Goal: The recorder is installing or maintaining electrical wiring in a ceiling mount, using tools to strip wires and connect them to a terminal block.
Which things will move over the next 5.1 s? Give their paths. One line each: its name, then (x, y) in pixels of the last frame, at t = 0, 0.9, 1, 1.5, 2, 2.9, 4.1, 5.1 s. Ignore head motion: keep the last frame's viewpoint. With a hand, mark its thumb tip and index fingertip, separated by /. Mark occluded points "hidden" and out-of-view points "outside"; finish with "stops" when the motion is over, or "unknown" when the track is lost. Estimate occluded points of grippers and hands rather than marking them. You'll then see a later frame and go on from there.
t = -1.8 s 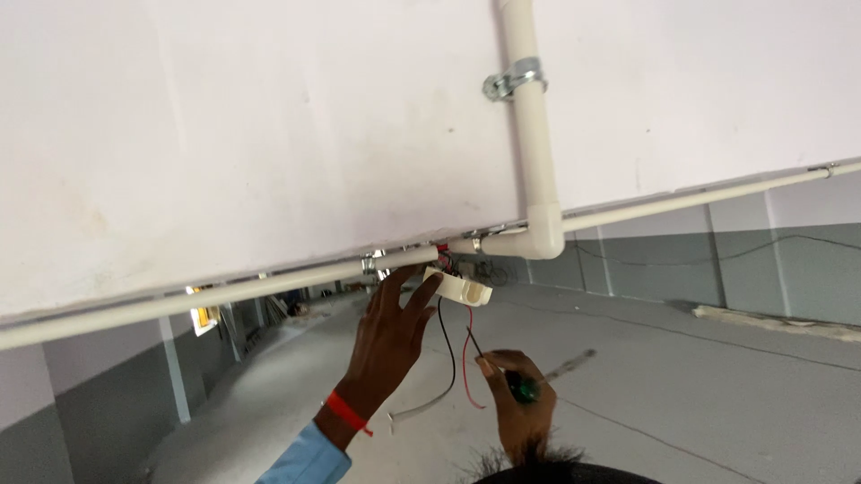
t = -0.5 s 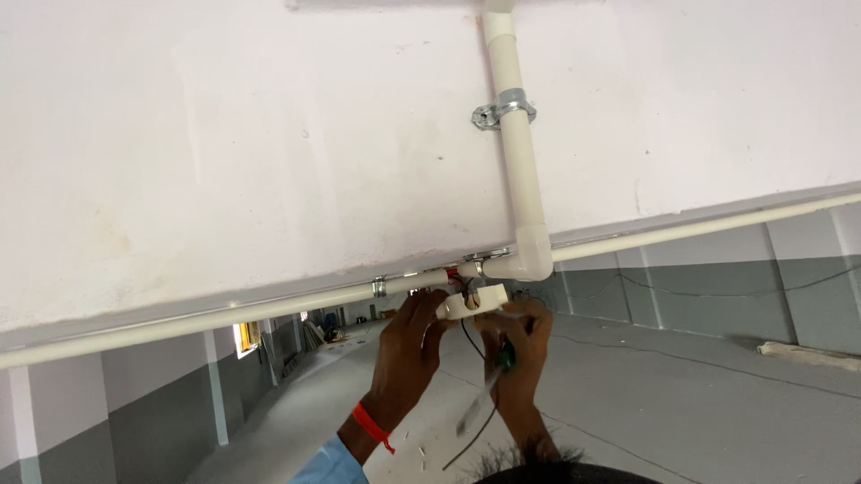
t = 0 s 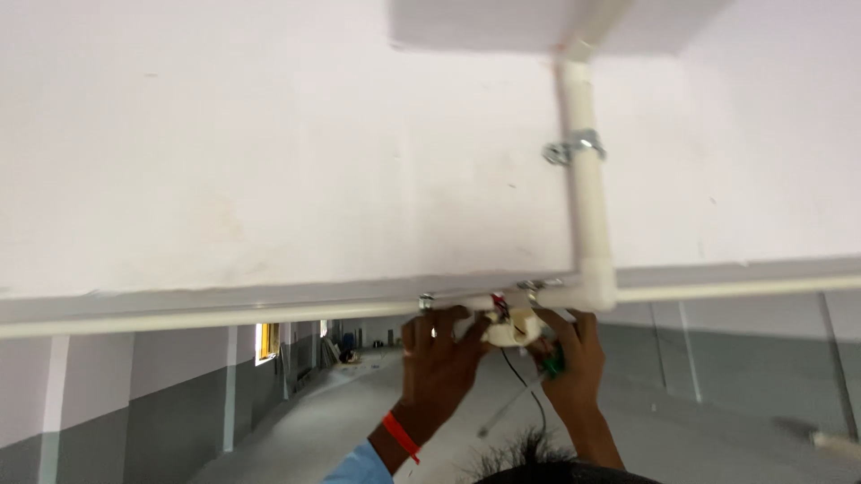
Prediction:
green-handled screwdriver: (541, 376) (552, 364) (553, 364) (549, 362) (550, 362) (556, 360) (541, 363) (543, 375)
red and black wires: (526, 376) (505, 366) (507, 366) (504, 366) (505, 366) (521, 357) (526, 352) (539, 379)
left hand: (489, 345)/(482, 317) (496, 346)/(489, 326) (498, 352)/(487, 326) (492, 359)/(479, 328) (488, 360)/(478, 327) (492, 346)/(482, 319) (499, 343)/(489, 314) (495, 338)/(493, 330)
right hand: (530, 337)/(541, 307) (529, 338)/(547, 314) (533, 340)/(550, 314) (532, 343)/(544, 317) (530, 339)/(548, 317) (537, 336)/(558, 313) (540, 338)/(562, 313) (542, 339)/(562, 336)

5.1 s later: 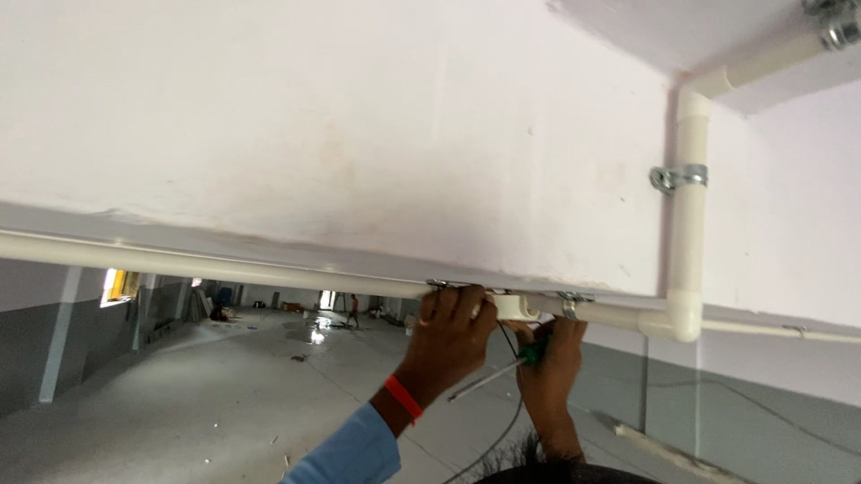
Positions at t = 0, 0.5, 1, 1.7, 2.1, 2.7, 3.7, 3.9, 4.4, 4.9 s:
green-handled screwdriver: (517, 362) (572, 428) (527, 426) (516, 440) (525, 431) (509, 434) (511, 430) (512, 428) (519, 427) (533, 424)
red and black wires: (522, 366) (544, 389) stops
left hand: (484, 317)/(486, 309) (506, 324)/(484, 311) (505, 331)/(486, 308) (504, 332)/(481, 313) (496, 331)/(481, 307) (492, 334)/(477, 317) (487, 329)/(481, 302) (487, 330)/(487, 302) (472, 350)/(460, 333) (512, 324)/(492, 305)
right hand: (521, 326)/(545, 327) (572, 424)/(560, 431) outside (519, 451)/(512, 456) (510, 443)/(510, 460) (527, 447)/(502, 462) (524, 441)/(498, 455) (532, 445)/(515, 449) (517, 438)/(509, 436) (525, 429)/(516, 442)

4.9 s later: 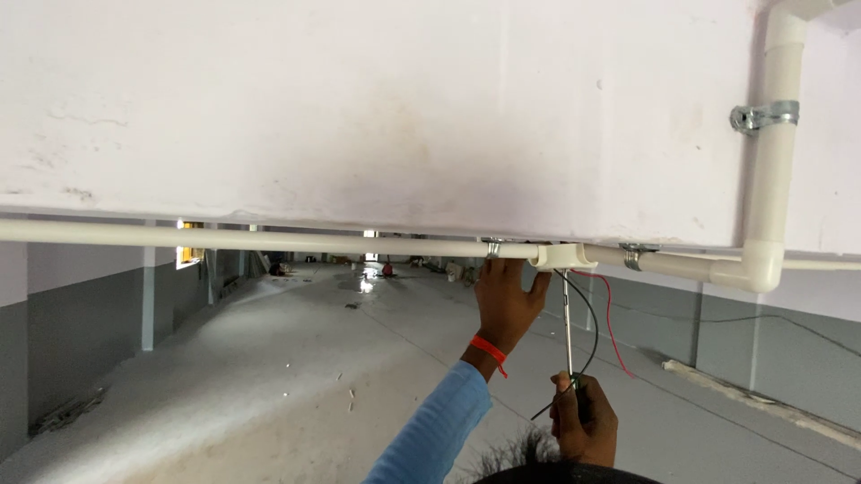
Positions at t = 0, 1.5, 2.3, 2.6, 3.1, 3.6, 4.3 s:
white plastic junction box cover: (562, 257) (556, 261) (544, 258) (542, 262) (539, 257) (544, 253) (546, 269)
green-handled screwdriver: (570, 368) (534, 373) (540, 397) (590, 303) (588, 283) (572, 348) (544, 383)
left hand: (547, 270)/(526, 251) (538, 270)/(540, 256) (503, 268)/(521, 248) (521, 272)/(523, 252) (510, 265)/(519, 252) (524, 273)/(514, 254) (536, 282)/(518, 265)
right hand: (562, 373)/(553, 384) (552, 379)/(537, 380) (536, 395)/(524, 391) (550, 290)/(560, 289) (546, 267)/(567, 260) (553, 326)/(543, 342) (544, 396)/(541, 384)

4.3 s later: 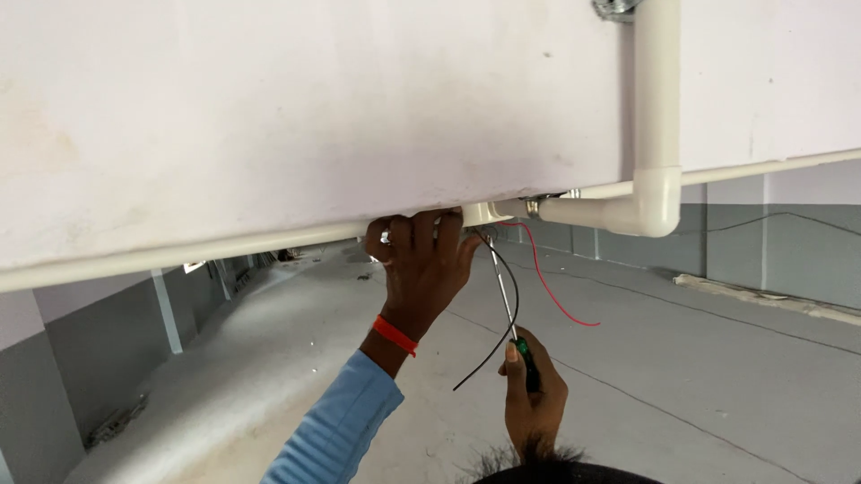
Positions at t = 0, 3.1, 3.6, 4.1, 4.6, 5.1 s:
white plastic junction box cover: (480, 214) (421, 221) stops
green-handled screwdriver: (514, 332) (508, 331) (509, 321) (519, 314) stops
right hand: (512, 347)/(513, 333) (521, 343)/(503, 353) (528, 330)/(494, 342) (509, 331)/(518, 331) (502, 329)/(516, 337) (502, 322)/(521, 318)

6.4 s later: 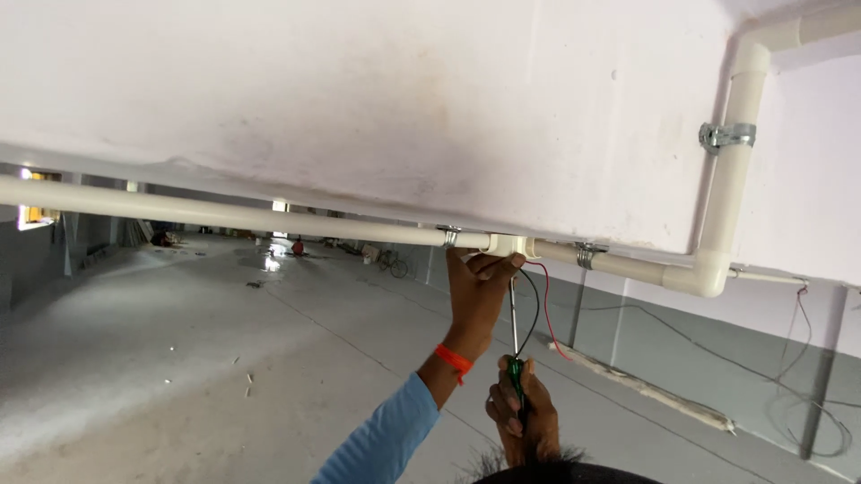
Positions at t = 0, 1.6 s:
left hand: (519, 258)/(483, 246) (483, 322)/(470, 292)

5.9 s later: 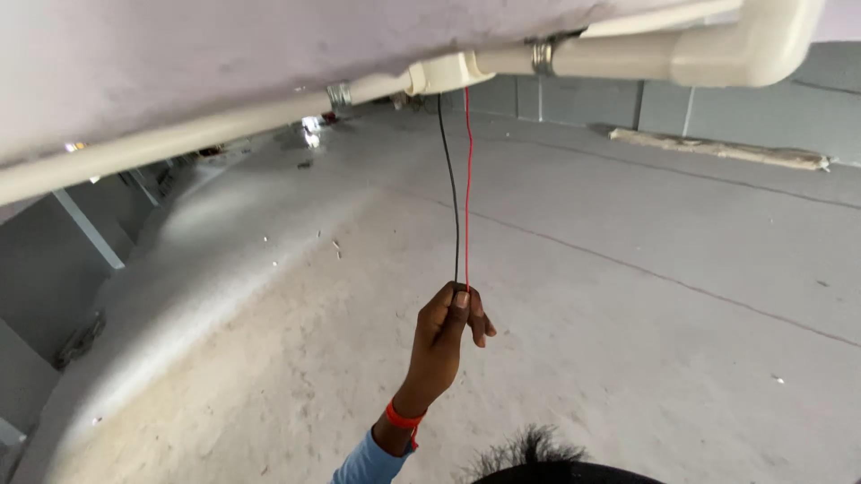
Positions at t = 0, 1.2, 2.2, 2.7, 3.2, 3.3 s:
red and black wires: (461, 204) (524, 175) (443, 96) (456, 93) (467, 126) (476, 124)
left hand: (461, 295)/(473, 318) (472, 143)/(482, 128) (417, 111)/(413, 109) (425, 103)/(416, 101) (438, 83)/(428, 83) (448, 90)/(446, 94)

